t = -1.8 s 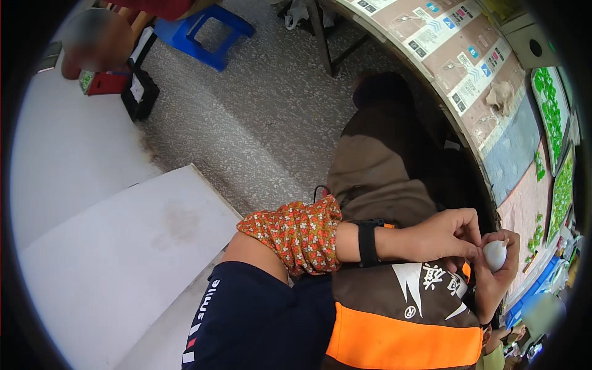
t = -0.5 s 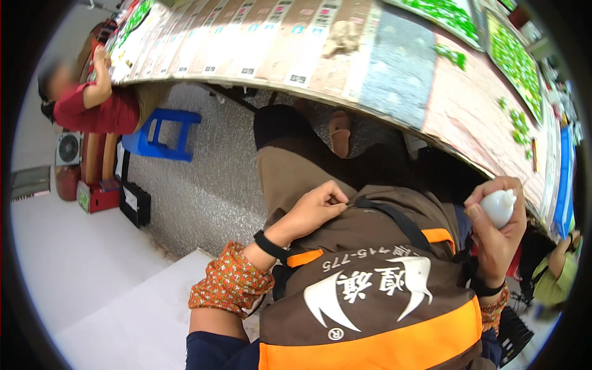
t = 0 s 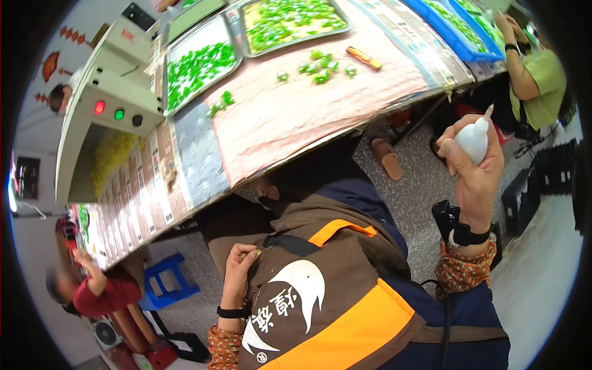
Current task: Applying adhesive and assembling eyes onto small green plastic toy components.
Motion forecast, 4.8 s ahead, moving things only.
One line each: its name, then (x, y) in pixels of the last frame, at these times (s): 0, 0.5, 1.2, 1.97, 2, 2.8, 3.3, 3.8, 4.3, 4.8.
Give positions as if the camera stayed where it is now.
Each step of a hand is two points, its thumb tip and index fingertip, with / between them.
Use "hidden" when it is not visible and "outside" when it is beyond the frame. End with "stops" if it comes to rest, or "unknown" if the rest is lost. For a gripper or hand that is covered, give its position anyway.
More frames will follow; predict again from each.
white glue bottle: (473, 142) (475, 113) (417, 132) (295, 133) (297, 133) (292, 145) (287, 148) (241, 151) (226, 150) (236, 141)
small yellow plastic shell: hidden (235, 245) (231, 234) (209, 258) (209, 257) (211, 256) (208, 247) (210, 208) (214, 163) (229, 164)
left hand: (256, 252)/(254, 249) (230, 243)/(230, 240) (223, 233)/(225, 230) (201, 258)/(203, 255) (201, 258)/(203, 255) (205, 259)/(206, 254) (200, 252)/(203, 239) (195, 201)/(201, 190) (209, 166)/(208, 164) (223, 173)/(233, 161)
right hand: (443, 141)/(456, 128) (446, 115)/(460, 102) (383, 139)/(404, 123) (275, 156)/(283, 132) (275, 156)/(284, 132) (269, 170)/(277, 146) (270, 172)/(274, 143) (234, 176)/(230, 148) (217, 165)/(220, 145) (226, 158)/(233, 143)

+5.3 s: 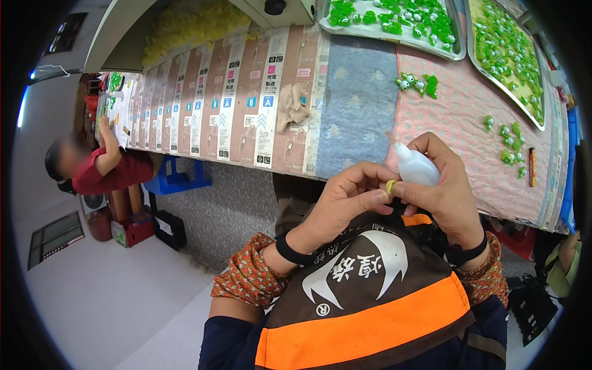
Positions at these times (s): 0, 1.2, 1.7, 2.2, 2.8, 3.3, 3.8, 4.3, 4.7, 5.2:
white glue bottle: (417, 167) (427, 228) (420, 227) (420, 226) (423, 221) (420, 217) (421, 217) (410, 222) stops
small yellow plastic shell: (391, 187) (363, 178) (366, 184) (368, 187) (366, 183) (364, 178) (365, 177) (352, 173) (352, 175) (358, 175)
left hand: (384, 194)/(392, 177) (347, 178)/(367, 174) (353, 184)/(369, 180) (355, 189)/(372, 185) (353, 184)/(372, 180) (359, 187)/(362, 173) (357, 185)/(363, 170) (341, 179)/(356, 166) (341, 179)/(358, 167) (351, 182)/(359, 169)
right hand: (395, 184)/(408, 161) (406, 238)/(424, 206) (400, 235)/(414, 209) (400, 232)/(414, 209) (403, 226)/(417, 206) (402, 221)/(415, 203) (402, 220)/(417, 199) (393, 229)/(407, 206) (386, 227)/(401, 205) (388, 226)/(403, 204)

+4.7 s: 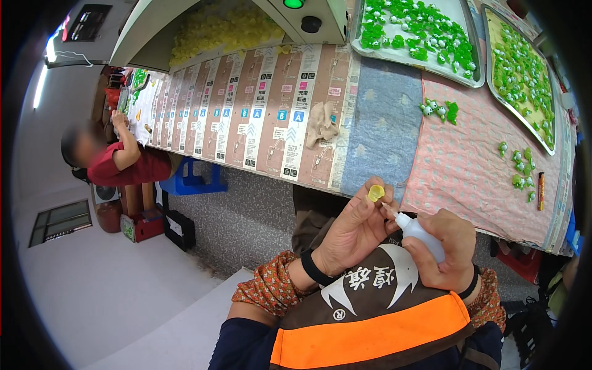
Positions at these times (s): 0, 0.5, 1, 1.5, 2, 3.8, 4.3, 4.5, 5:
white glue bottle: (422, 238) (423, 238) (424, 237) (500, 163) (539, 137) (435, 179) (438, 175) stops
small yellow plastic shell: (376, 193) (380, 194) (381, 195) (379, 191) (352, 189) (368, 169) (342, 171) (354, 182) (372, 191)
left hand: (366, 197)/(380, 186) (374, 200)/(381, 189) (374, 200)/(382, 187) (370, 195)/(380, 185) (347, 191)/(355, 183) (375, 167)/(377, 157) (336, 178)/(345, 166) (347, 186)/(357, 176) (363, 195)/(374, 186)
right hand: (403, 244)/(419, 224) (404, 244)/(420, 223) (407, 241)/(423, 221) (493, 165)/(502, 135) (532, 142)/(540, 126) (432, 185)/(432, 162) (440, 183)/(437, 160) (453, 166)/(451, 144) (460, 116)/(458, 108)

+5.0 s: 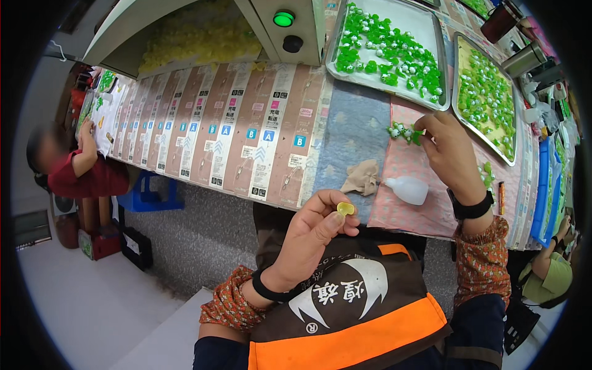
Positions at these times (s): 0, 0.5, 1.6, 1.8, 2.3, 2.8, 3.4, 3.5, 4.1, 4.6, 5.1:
small yellow plastic shell: (345, 209) (346, 210) (347, 215) (347, 216) (355, 217) (358, 226) (359, 232) (359, 231) (358, 230) (357, 231) (357, 237)
green toy figure with white face: (418, 139) (422, 155) (423, 161) (423, 162) (396, 209) (363, 228) (364, 231) (364, 230) (362, 229) (360, 230) (361, 235)
green plastic toy figure: (419, 131) (413, 121) stops
left hand: (337, 213)/(346, 204) (336, 215)/(346, 205) (338, 220)/(346, 211) (339, 222)/(347, 211) (348, 224)/(354, 210) (356, 238)/(356, 218) (358, 242)/(357, 221) (358, 243)/(358, 222) (356, 239)/(362, 220) (353, 236)/(355, 225) (355, 242)/(355, 234)
right hand: (425, 137)/(424, 130) (427, 156)/(422, 141) (430, 170)/(431, 160) (431, 166)/(433, 159) (407, 216)/(409, 209) (370, 239)/(374, 234) (370, 240)/(374, 237) (370, 241)/(374, 238) (370, 237)/(372, 235) (370, 238)/(370, 234) (369, 242)/(368, 241)

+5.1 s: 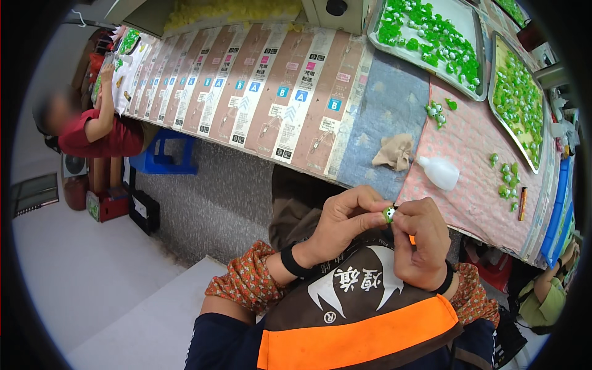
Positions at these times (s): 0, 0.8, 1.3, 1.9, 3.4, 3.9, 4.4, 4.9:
small yellow plastic shell: (387, 215) (383, 214) (383, 212) (374, 200) (377, 211) stops
green toy figure with white face: (390, 214) (387, 215) (385, 212) (380, 200) (381, 210) stops
left hand: (382, 220)/(383, 212) (376, 220)/(383, 207) (375, 218)/(381, 207) (370, 204)/(371, 193) (368, 202)/(368, 210) stops
right hand: (397, 222)/(400, 219) (393, 223)/(395, 217) (392, 220)/(393, 215) (389, 208)/(386, 195) (383, 217)/(388, 211) (383, 219)/(387, 215) stops

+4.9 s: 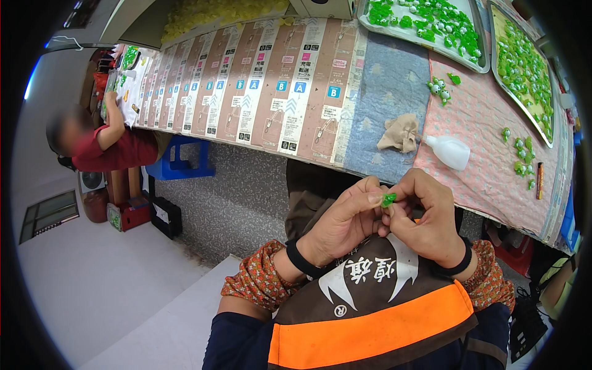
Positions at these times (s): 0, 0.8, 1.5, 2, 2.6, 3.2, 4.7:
small yellow plastic shell: (386, 200) (377, 195) (376, 195) (376, 194) (381, 203) (537, 169) hidden
green toy figure with white face: (389, 198) (382, 196) (380, 195) (379, 195) (383, 204) (538, 170) hidden
left hand: (376, 189)/(375, 196) (372, 198)/(371, 188) (375, 208)/(372, 184) (375, 207)/(372, 183) (373, 206)/(373, 193) (339, 174)/(341, 166) outside
right hand: (391, 205)/(395, 201) (391, 203)/(392, 195) (392, 195)/(394, 198) (391, 203)/(395, 202) (393, 217)/(403, 212) (539, 169)/(542, 171) (501, 183)/(508, 168)

